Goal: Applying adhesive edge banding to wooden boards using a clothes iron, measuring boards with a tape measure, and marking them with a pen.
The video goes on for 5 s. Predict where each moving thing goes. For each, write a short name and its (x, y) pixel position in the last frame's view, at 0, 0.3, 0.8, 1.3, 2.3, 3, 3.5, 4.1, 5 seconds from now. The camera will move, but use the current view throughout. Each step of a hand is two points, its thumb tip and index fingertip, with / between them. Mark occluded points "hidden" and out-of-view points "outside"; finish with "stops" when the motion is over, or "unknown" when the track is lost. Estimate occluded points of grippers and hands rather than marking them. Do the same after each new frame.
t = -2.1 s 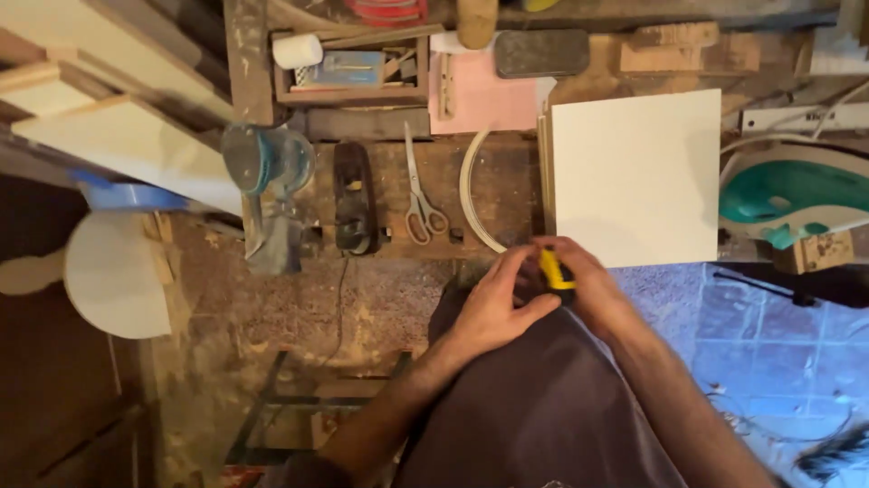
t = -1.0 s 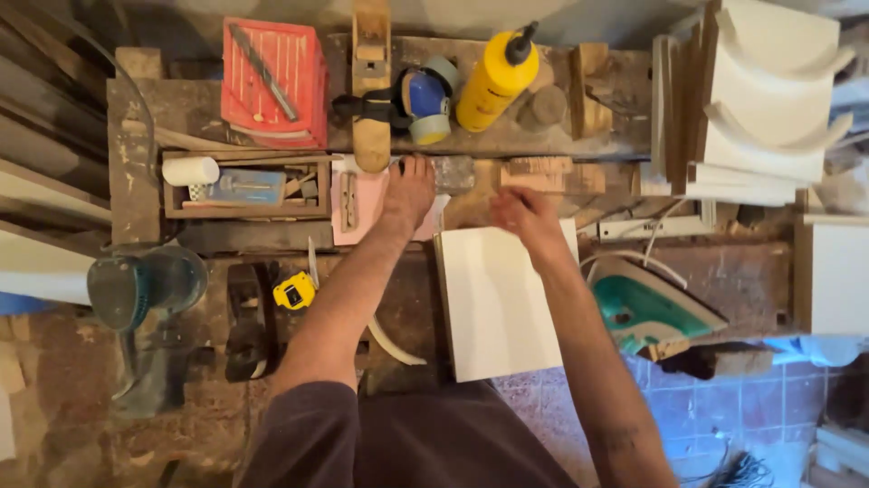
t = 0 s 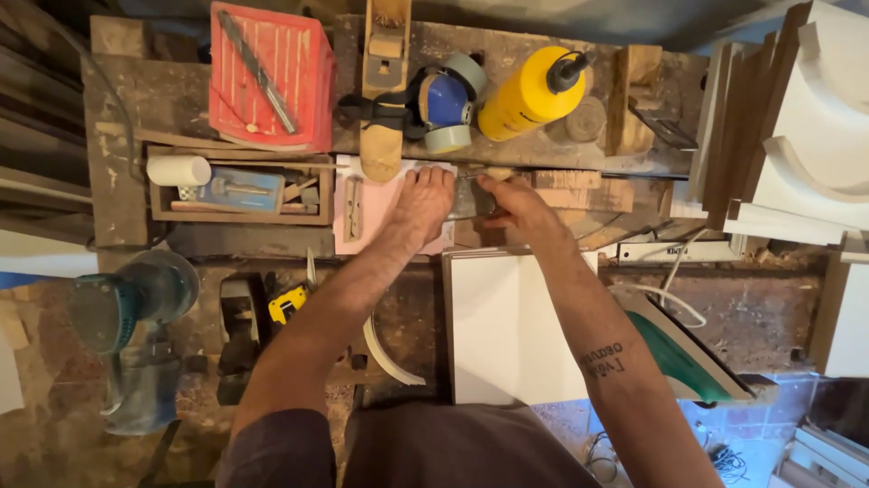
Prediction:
metal pencil tin with lid: (468, 195) (467, 201) (435, 200) (428, 198) (443, 216) stops
blue ballpoint pen: hidden hidden hidden hidden (513, 276) (545, 422) outside (539, 436) (553, 462)
stack of white boards: (516, 327) (516, 327) (516, 327) (516, 327) (519, 338) (526, 375) (556, 431) stops
left hand: (430, 224)/(445, 179) (449, 218)/(447, 177) (414, 213)/(417, 201) (395, 244)/(391, 221) (539, 310)/(524, 250) (532, 447)/(557, 418) outside/(565, 464) (592, 440)/(593, 456) (603, 464)/(597, 481)
right hand: (471, 175)/(496, 184) (482, 154)/(504, 177) (470, 203)/(463, 191) (462, 210)/(470, 200) (536, 396)/(521, 394) (532, 398)/(527, 388) outside/(633, 430) outside/(624, 427) outside/(626, 430)

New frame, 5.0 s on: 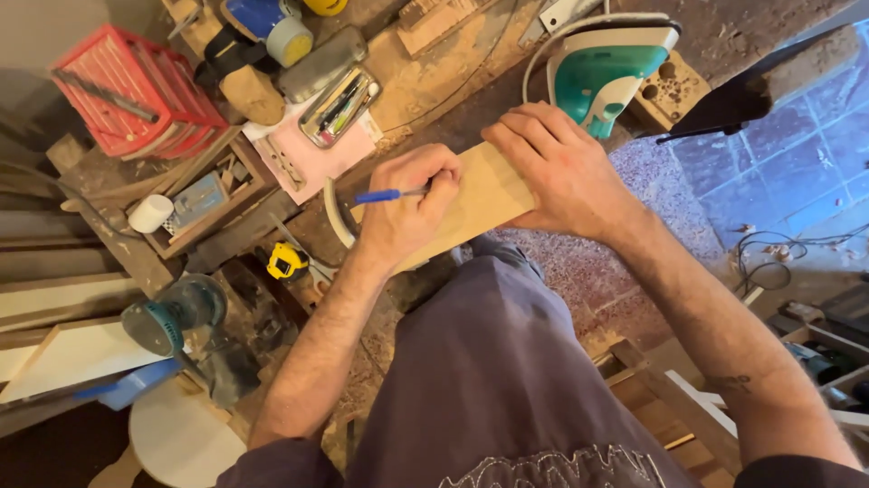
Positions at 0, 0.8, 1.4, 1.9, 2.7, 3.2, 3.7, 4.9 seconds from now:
blue ballpoint pen: (394, 194) (395, 218) (387, 238) (393, 252) (445, 222) (416, 123) (434, 163) (353, 337)
stack of white boards: (470, 198) (473, 202) (473, 202) (466, 203) (467, 183) (466, 215) (473, 238) (432, 228)
left hand: (450, 169)/(453, 187) (460, 188)/(466, 204) (462, 211)/(470, 227) (452, 220)/(463, 225) (462, 248)/(436, 186) (448, 161)/(428, 136) (447, 180)/(437, 164) (345, 303)/(345, 286)
right hand: (479, 231)/(489, 137) (483, 232)/(496, 141) (481, 239)/(493, 144) (484, 245)/(494, 147) (515, 237)/(533, 159) (497, 156)/(513, 163) (479, 180)/(503, 202) (474, 181)/(496, 198)

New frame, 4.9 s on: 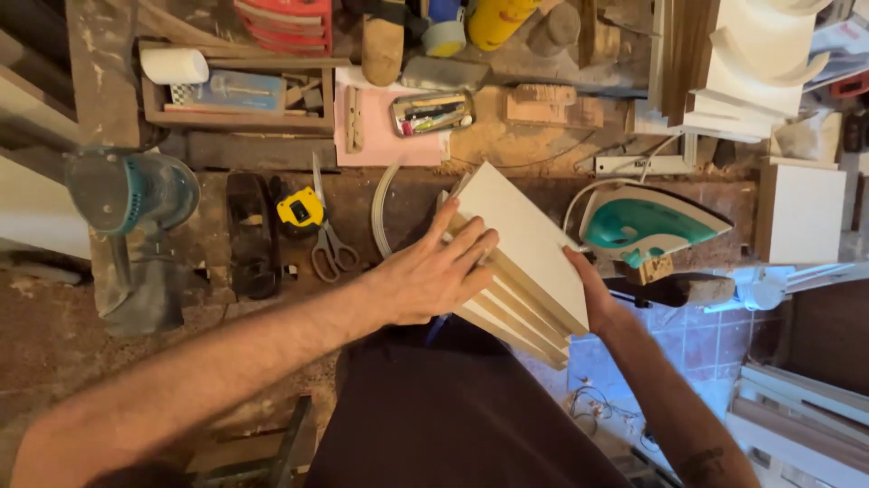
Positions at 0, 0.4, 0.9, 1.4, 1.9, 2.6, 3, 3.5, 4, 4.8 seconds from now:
blue ballpoint pen: (439, 324) (492, 271) (526, 225) (540, 220) (548, 249) (584, 187) (578, 196) (578, 203) (575, 210) (563, 236)
stack of white boards: (513, 264) (542, 252) (573, 235) (590, 222) (572, 237) (566, 243) stops
left hand: (437, 288)/(471, 273) (482, 245)/(546, 217) (525, 194)/(589, 174) (529, 206)/(582, 178) (578, 254)/(568, 200) (622, 195)/(619, 214) (617, 205)/(614, 225) (618, 217)/(615, 238) (612, 221)/(609, 243) (597, 249)/(595, 270)
right hand: (562, 247)/(544, 268) (579, 241)/(552, 261) (635, 246)/(599, 269) (584, 274)/(628, 200) (565, 290)/(596, 215) (566, 287)/(607, 220) (564, 284)/(608, 221) stops

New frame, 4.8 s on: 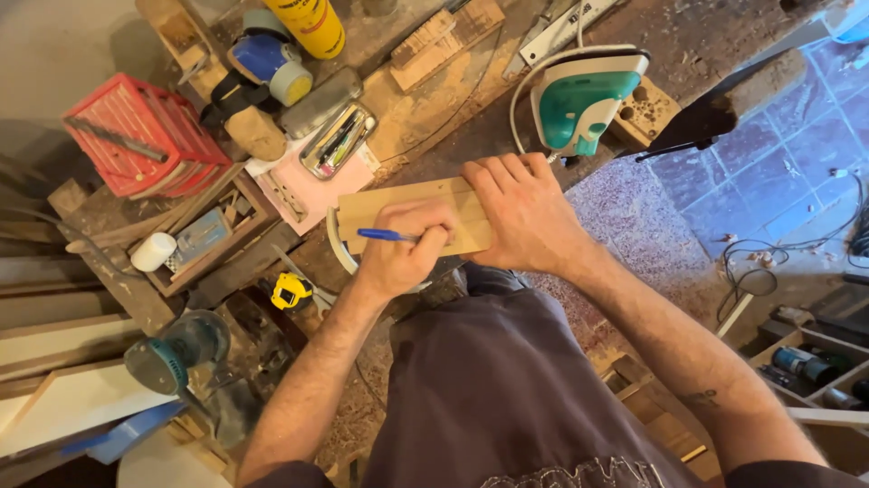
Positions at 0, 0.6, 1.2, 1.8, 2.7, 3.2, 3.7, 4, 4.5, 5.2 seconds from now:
blue ballpoint pen: (391, 236) (272, 194) (330, 133) hidden hidden hidden hidden hidden hidden hidden
stack of white boards: (443, 217) (437, 227) (440, 232) (453, 265) (445, 234) (442, 184) (437, 178) (439, 178) (463, 187) (463, 187)
single white board: hidden hidden hidden hidden hidden hidden hidden (452, 196) (482, 243) (761, 300)
left hand: (441, 220)/(447, 243) (332, 169)/(354, 190) (321, 139)/(306, 149) (389, 257)/(399, 268) (416, 285)/(377, 259) (425, 229)/(382, 207) (442, 227)/(392, 209) (451, 261)/(399, 238) (471, 308)/(433, 285) (800, 360)/(793, 348)
right hand: (463, 258)/(466, 174) (470, 263)/(465, 180) (476, 258)/(464, 179) (476, 327)/(467, 273) (532, 210)/(521, 216) (473, 148)/(499, 148) (496, 144)/(510, 138) (515, 174)/(539, 142) (541, 250)/(576, 233) (863, 324)/outside

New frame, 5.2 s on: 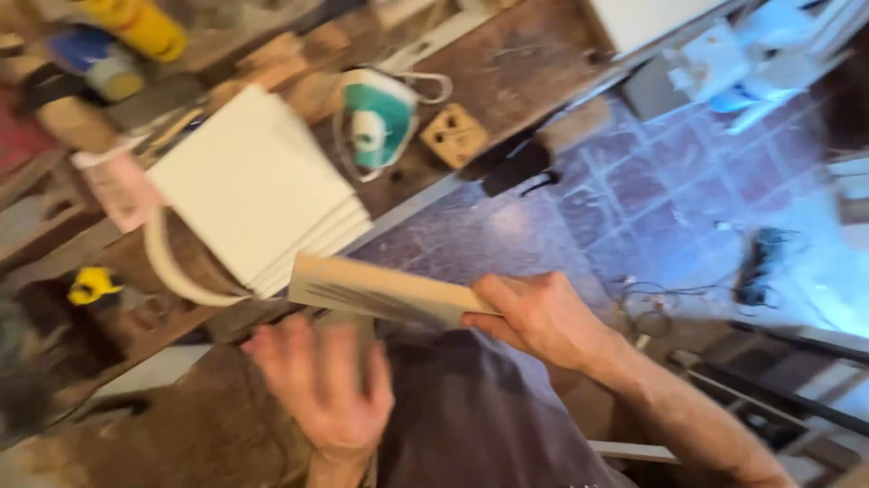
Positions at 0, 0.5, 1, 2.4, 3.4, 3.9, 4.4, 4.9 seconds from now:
single white board: (394, 293) (614, 141) (566, 19) (549, 53) (545, 44) (559, 27) stops
bundle of curved edge banding: (167, 270) (167, 270) (167, 270) (189, 249) (228, 197) (230, 198) stops
white edge banding strip: hidden hidden hidden hidden hidden hidden (195, 185) (423, 90)
left hand: (373, 344)/(338, 325) (617, 109)/(609, 113) (567, 4)/outside (219, 273)/(181, 279) (229, 199)/(212, 208) (230, 207)/(233, 221) (191, 181)/(210, 186) (430, 127)/(441, 163)
right hand: (468, 320)/(491, 304) (690, 106)/(703, 103) outside (562, 38)/outside (561, 15)/outside (581, 1)/outside unknown

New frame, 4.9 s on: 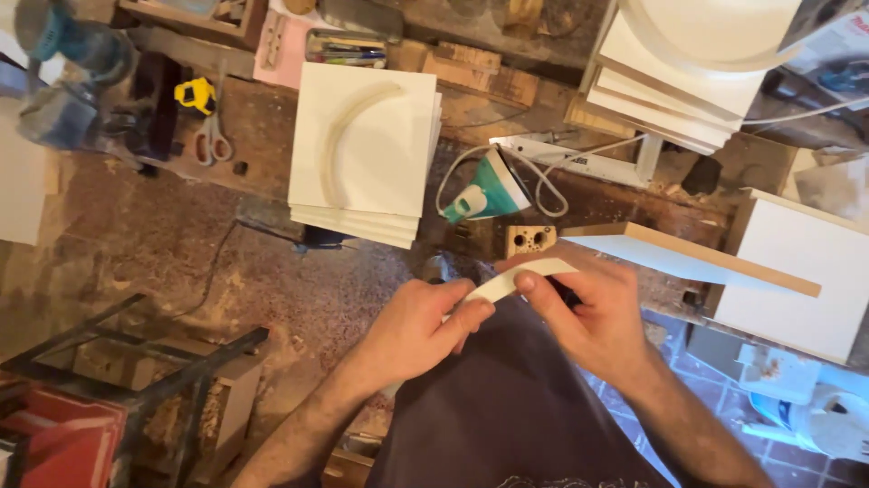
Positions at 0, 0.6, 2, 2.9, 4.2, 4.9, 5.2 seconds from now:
white edge banding strip: (509, 279) (677, 349) (791, 260) (723, 253) (758, 262) (748, 269) (757, 271)
teal and white clothes iron: (486, 190) (486, 190) (486, 190) (486, 190) (521, 182) (594, 232) (619, 235)
left hand: (488, 303)/(472, 327) (608, 339)/(627, 302) (740, 252)/(757, 244) (659, 242)/(678, 221) (537, 203)/(528, 166) (663, 257)/(652, 223) (698, 262)/(692, 224)
right hand: (512, 272)/(508, 274) (807, 351)/(782, 348) (810, 275)/(842, 257) (704, 257)/(712, 244) (717, 255)/(719, 252) (728, 269)/(734, 269) (767, 284)/(779, 285)

